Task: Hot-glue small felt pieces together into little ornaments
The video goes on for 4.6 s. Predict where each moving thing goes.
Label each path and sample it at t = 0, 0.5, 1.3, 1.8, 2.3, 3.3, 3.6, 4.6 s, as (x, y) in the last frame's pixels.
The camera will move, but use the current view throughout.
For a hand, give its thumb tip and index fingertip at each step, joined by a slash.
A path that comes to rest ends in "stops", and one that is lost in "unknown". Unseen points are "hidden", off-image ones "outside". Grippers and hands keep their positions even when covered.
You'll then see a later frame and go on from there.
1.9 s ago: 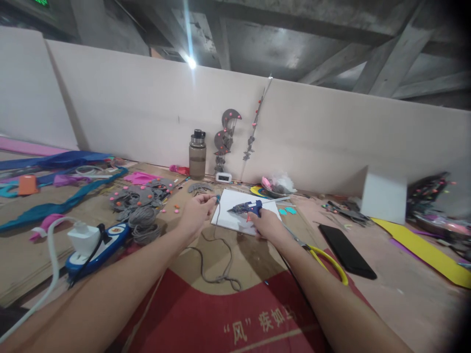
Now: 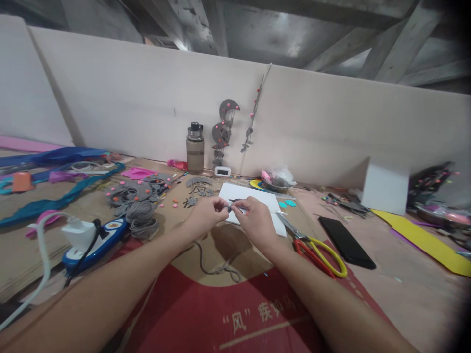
blue hot glue gun: (237, 203) (237, 203) (237, 203) (237, 203) (246, 206) (255, 206) stops
small felt ornament with grey string: (229, 208) (233, 211) (226, 208) (211, 195) (207, 187) (225, 205) (229, 203) (232, 205)
left hand: (227, 212)/(229, 213) (233, 213)/(236, 213) (224, 208)/(227, 210) (210, 191)/(208, 192) (207, 185)/(204, 188) (224, 201)/(226, 201) (226, 201)/(228, 203) (231, 205)/(228, 208)
right hand: (234, 207)/(231, 207) (238, 212)/(235, 212) (236, 211)/(233, 212) (231, 218)/(226, 222) (252, 203)/(257, 207) (226, 213)/(234, 204) (234, 206)/(235, 210) (236, 206)/(236, 206)

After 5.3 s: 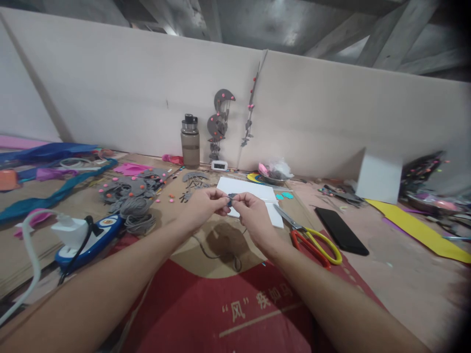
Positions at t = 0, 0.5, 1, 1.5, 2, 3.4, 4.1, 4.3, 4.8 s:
blue hot glue gun: (234, 195) (234, 195) (234, 195) (234, 195) (243, 196) (236, 185) (242, 191) (243, 192) (235, 194)
small felt ornament with grey string: (230, 201) (231, 200) (228, 199) (207, 180) (208, 180) (209, 182) (205, 181) (211, 186) (224, 194)
left hand: (233, 199)/(230, 201) (231, 197)/(228, 200) (228, 196)/(226, 199) (205, 179)/(203, 180) (207, 179)/(205, 181) (209, 181)/(206, 183) (205, 180)/(202, 183) (211, 183)/(208, 186) (221, 194)/(221, 195)
right hand: (233, 201)/(233, 203) (235, 200)/(236, 203) (234, 200)/(233, 199) (230, 214)/(225, 210) (252, 208)/(253, 206) (236, 203)/(235, 197) unknown

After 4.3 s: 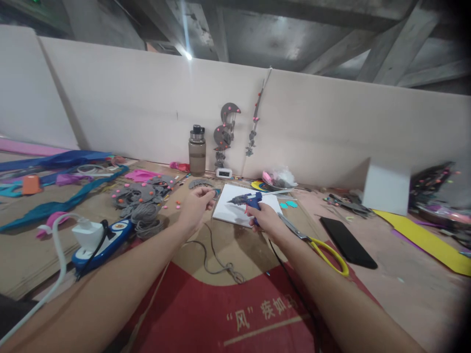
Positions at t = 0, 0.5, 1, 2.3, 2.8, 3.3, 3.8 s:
small felt ornament with grey string: (217, 193) (230, 202) (231, 203) (235, 212) (233, 210) (237, 212) (234, 211)
left hand: (217, 191)/(214, 193) (227, 201)/(227, 202) (229, 202)/(227, 205) (234, 213)/(234, 214) (232, 208)/(231, 211) (237, 209)/(238, 217) (232, 211)/(233, 215)
right hand: (247, 207)/(248, 210) (233, 213)/(239, 198) (236, 205)/(240, 206) (240, 210)/(238, 212) (239, 208)/(235, 208) (242, 209)/(240, 213) (238, 212)/(235, 208)

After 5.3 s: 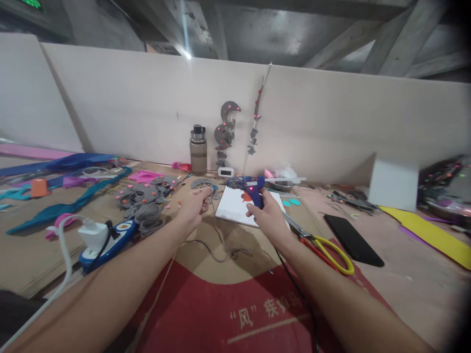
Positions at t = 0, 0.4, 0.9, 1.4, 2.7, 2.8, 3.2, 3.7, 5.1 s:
blue hot glue gun: (249, 187) (244, 189) (242, 193) (242, 193) hidden hidden hidden hidden (240, 203)
small felt ornament with grey string: (215, 189) (218, 192) (218, 194) (216, 192) (233, 202) (233, 202) (235, 204) (240, 205) (239, 211)
left hand: (215, 189)/(213, 192) (218, 193)/(215, 196) (219, 193)/(216, 197) (217, 191)/(212, 193) (232, 200)/(231, 202) (232, 201)/(230, 201) (234, 203)/(232, 204) (240, 208)/(237, 207) (239, 209)/(240, 213)
right hand: (249, 205)/(251, 191) (248, 207)/(248, 189) (248, 208)/(246, 193) (248, 209)/(245, 194) (239, 205)/(240, 208) (239, 204)/(240, 208) (240, 204)/(242, 209) (245, 206)/(242, 210) (245, 208)/(244, 213)

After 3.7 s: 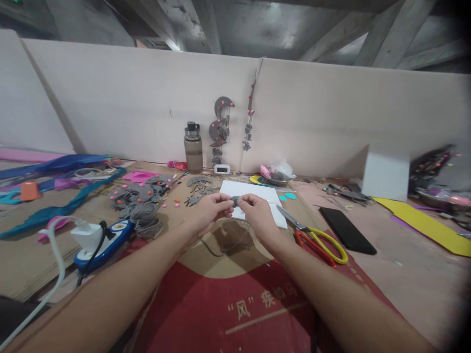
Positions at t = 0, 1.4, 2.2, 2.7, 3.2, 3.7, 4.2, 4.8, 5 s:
blue hot glue gun: hidden (235, 199) (235, 199) (235, 199) (235, 199) (235, 199) (246, 199) (239, 187) (237, 187)
small felt ornament with grey string: (235, 201) (236, 206) (232, 208) (235, 211) (225, 200) (202, 183) (212, 182) stops
left hand: (235, 203)/(232, 203) (234, 205)/(236, 209) (231, 208)/(231, 212) (232, 212)/(235, 211) (223, 200)/(224, 204) (203, 181)/(200, 183) (211, 183)/(210, 185) stops
right hand: (241, 201)/(238, 205) (241, 204)/(240, 209) (237, 205)/(234, 208) (239, 207)/(237, 210) (234, 209)/(228, 209) (232, 214)/(232, 222) (252, 210)/(255, 210) (239, 203)/(236, 198) (238, 204)/(235, 200)

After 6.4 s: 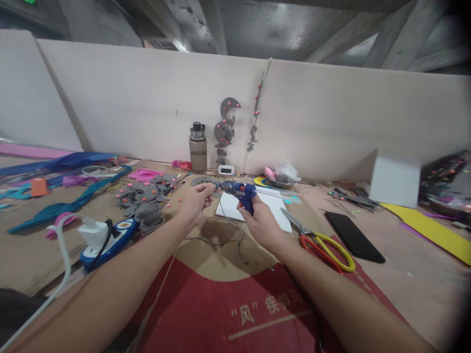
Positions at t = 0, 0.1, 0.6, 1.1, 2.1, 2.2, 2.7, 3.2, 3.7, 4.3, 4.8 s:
blue hot glue gun: (241, 191) (241, 191) (252, 191) (244, 201) stops
small felt ornament with grey string: (218, 187) (218, 187) (215, 184) (229, 193) (233, 202) (232, 202) (235, 203) (238, 207) (235, 206) (238, 209) (237, 213)
left hand: (219, 187)/(217, 189) (219, 187)/(217, 189) (216, 186)/(213, 187) (227, 195)/(225, 195) (232, 200)/(231, 202) (233, 201)/(230, 203) (235, 202)/(232, 204) (240, 205)/(239, 206) (237, 204)/(235, 207) (240, 209)/(239, 211) (237, 215)/(236, 217)
right hand: (242, 207)/(240, 203) (242, 207)/(241, 203) (248, 203)/(250, 200) (245, 203)/(250, 202) (238, 202)/(238, 208) (238, 203)/(239, 210) (239, 203)/(242, 204) (242, 205)/(242, 211) (241, 206)/(239, 207) (244, 208)/(243, 210) (240, 213)/(239, 215)

